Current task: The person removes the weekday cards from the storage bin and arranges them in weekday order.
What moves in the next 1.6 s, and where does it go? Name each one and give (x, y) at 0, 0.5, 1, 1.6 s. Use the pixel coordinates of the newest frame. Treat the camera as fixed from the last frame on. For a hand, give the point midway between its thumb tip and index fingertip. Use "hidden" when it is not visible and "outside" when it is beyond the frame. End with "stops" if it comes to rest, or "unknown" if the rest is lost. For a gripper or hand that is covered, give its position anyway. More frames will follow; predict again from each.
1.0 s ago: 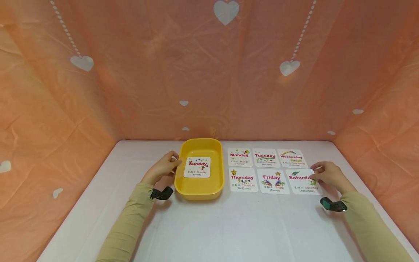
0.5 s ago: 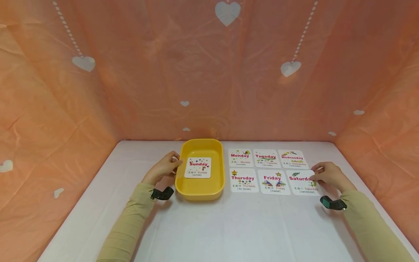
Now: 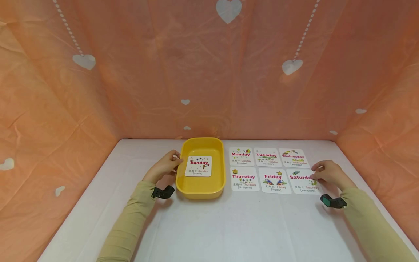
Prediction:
right hand: (309, 175) (310, 167) (286, 147) (242, 141)

